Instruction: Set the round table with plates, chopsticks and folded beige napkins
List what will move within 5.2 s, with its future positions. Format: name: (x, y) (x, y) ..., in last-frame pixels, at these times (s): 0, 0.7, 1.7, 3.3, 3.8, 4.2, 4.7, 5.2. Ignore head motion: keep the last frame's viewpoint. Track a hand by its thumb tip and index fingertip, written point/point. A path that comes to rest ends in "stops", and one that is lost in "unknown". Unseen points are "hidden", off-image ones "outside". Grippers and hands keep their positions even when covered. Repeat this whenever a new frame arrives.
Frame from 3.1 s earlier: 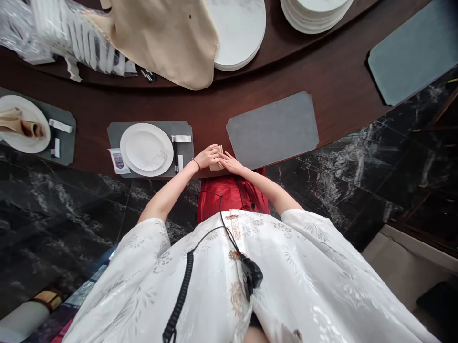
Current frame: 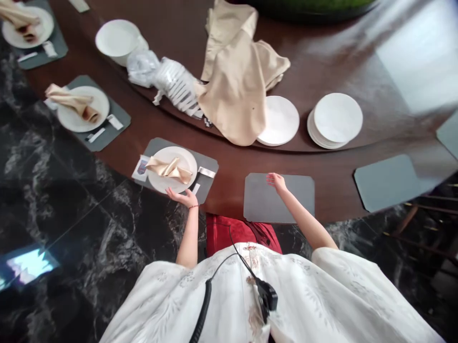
large white plate: (276, 119) (281, 122) (272, 195) (264, 192) stops
loose beige napkin: (236, 93) (236, 93) (236, 93) (246, 69) (331, 54) (407, 41) (340, 116) (340, 116)
dark wooden turntable: (315, 48) (315, 48) (315, 48) (315, 48) (315, 48) (315, 48) (315, 48) (345, 58)
left hand: (190, 188)/(170, 185) (266, 202)/(258, 194) (240, 194)/(242, 197) (264, 116)/(262, 101) (277, 121)/(284, 114) (232, 93)/(233, 90) (219, 94)/(217, 93) (225, 88)/(225, 84)
right hand: (272, 174)/(269, 175) (286, 138)/(283, 140) (289, 189)/(287, 186) (274, 140)/(273, 136) unknown

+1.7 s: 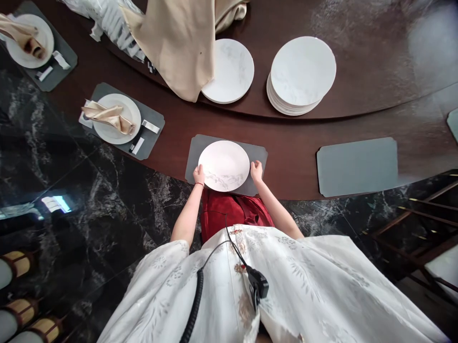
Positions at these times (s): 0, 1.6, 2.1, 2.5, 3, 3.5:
large white plate: (224, 166) (216, 161) stops
loose beige napkin: (176, 46) (208, 18) outside outside (350, 79) (350, 79)
dark wooden turntable: (276, 19) (276, 19) (276, 19) (276, 19) (276, 19) outside
left hand: (200, 164)/(204, 169) (212, 72)/(210, 53) (209, 72)/(216, 62) (178, 47)/(182, 43) (183, 55)/(181, 54) (185, 45)/(187, 41)
right hand: (253, 163)/(254, 161) (226, 102)/(229, 98) unknown

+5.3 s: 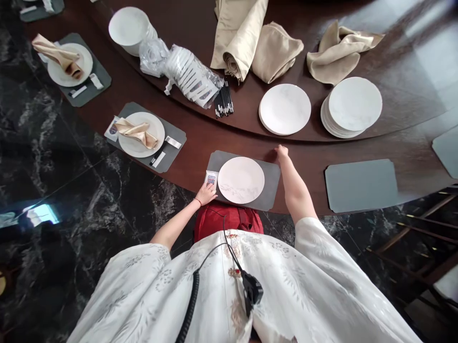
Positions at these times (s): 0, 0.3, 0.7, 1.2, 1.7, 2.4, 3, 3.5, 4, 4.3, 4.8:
wet wipe packet: (211, 179) (206, 176) (190, 162) stops
white chopstick rest: hidden hidden (142, 63) (144, 70) (184, 129) (254, 172) (251, 173) (248, 173) (247, 170) stops
pair of black chopsticks: hidden hidden hidden (215, 90) (228, 103) (260, 189) (261, 172) (260, 173) (247, 171) (236, 170) (221, 178)
dark wooden turntable: hidden outside outside (258, 87) stops
left hand: (216, 195)/(218, 193) (206, 188)/(212, 183) (154, 86)/(140, 75) (147, 87)/(146, 85) (190, 145)/(188, 146) (245, 175)/(252, 173) (239, 175)/(242, 165) (239, 175)/(242, 170) (244, 173)/(246, 169) (233, 171)/(236, 175) (226, 178)/(226, 184)

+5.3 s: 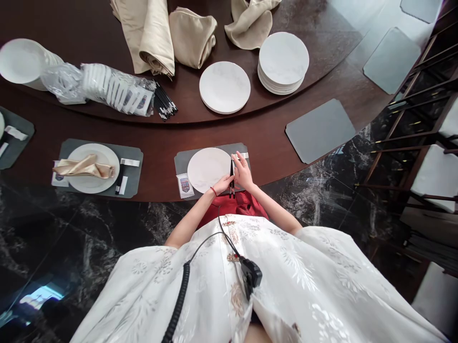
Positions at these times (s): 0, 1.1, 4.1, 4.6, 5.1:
pair of black chopsticks: (232, 175) (250, 174) (227, 176) stops
small white plate: (21, 61) (21, 61) (21, 61) (65, 98) (77, 108)
right hand: (233, 168)/(228, 161) (247, 170)/(251, 172) (271, 180)/(272, 178) (257, 217)/(259, 216) (242, 210)/(242, 207)

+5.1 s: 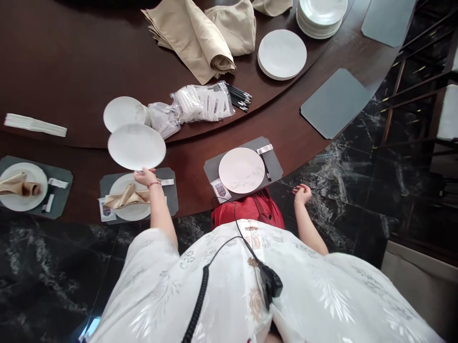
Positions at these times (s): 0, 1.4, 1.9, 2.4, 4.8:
small white plate: (137, 147) (226, 176) stops
slim white sachet: hidden (258, 177) (265, 162) (259, 163) hidden
left hand: (146, 168)/(147, 165) (231, 167)/(242, 169) (244, 170)/(242, 165) (229, 169)/(233, 169) (212, 316)/outside
right hand: (301, 188)/(300, 186) (250, 172)/(247, 178) (258, 154)/(258, 157) (253, 157)/(253, 157) unknown

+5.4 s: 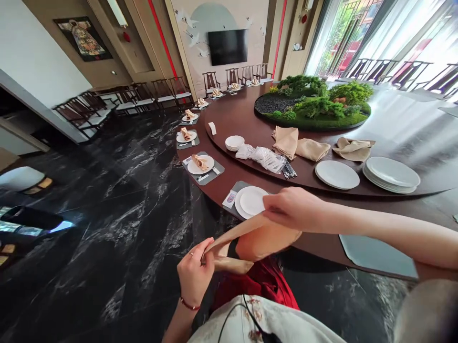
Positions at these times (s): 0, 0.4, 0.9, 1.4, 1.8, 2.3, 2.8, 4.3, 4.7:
beige cloth napkin: (252, 238) (338, 327) outside outside outside (428, 216) (415, 207) (323, 230) (322, 232)
left hand: (207, 248)/(213, 238) (305, 288)/(316, 283) (351, 292)/(348, 286) outside outside (420, 198)/(399, 199) (405, 191)/(386, 187) unknown
right hand: (264, 213)/(272, 217) (326, 299)/(333, 304) outside outside outside outside (451, 227)/(428, 215) (368, 262)/(369, 268) (361, 265)/(363, 269)

